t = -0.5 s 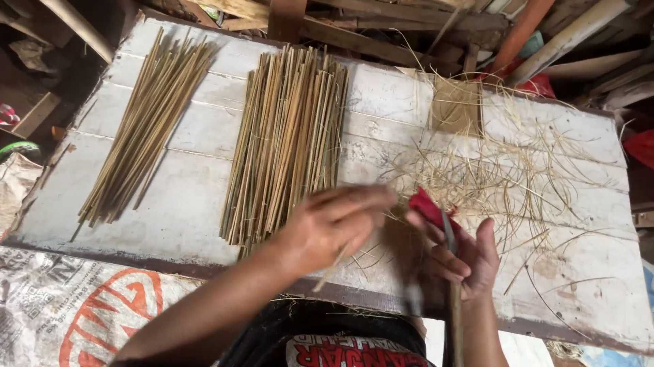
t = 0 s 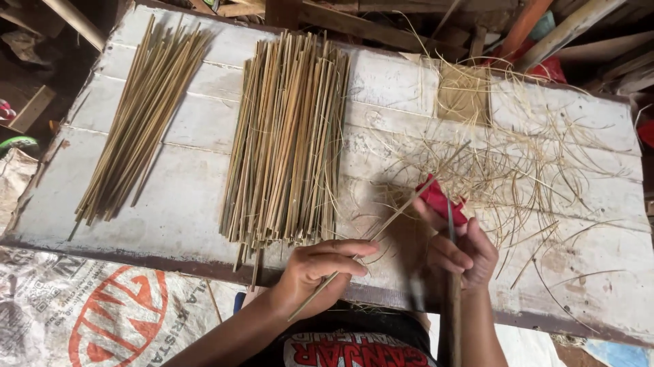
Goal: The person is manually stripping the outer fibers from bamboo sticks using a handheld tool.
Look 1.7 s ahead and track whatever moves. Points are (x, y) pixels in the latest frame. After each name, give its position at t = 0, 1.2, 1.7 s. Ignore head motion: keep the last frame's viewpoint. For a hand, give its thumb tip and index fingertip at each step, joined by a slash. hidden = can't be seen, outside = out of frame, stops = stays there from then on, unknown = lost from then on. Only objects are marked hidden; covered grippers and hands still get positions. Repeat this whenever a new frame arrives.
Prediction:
long-handled knife: (454, 280) (418, 288) (475, 271)
left hand: (354, 274)/(365, 273) (344, 252)/(349, 256) (314, 274)/(308, 291)
right hand: (473, 218)/(445, 216) (400, 236)/(391, 205) (459, 212)/(450, 201)

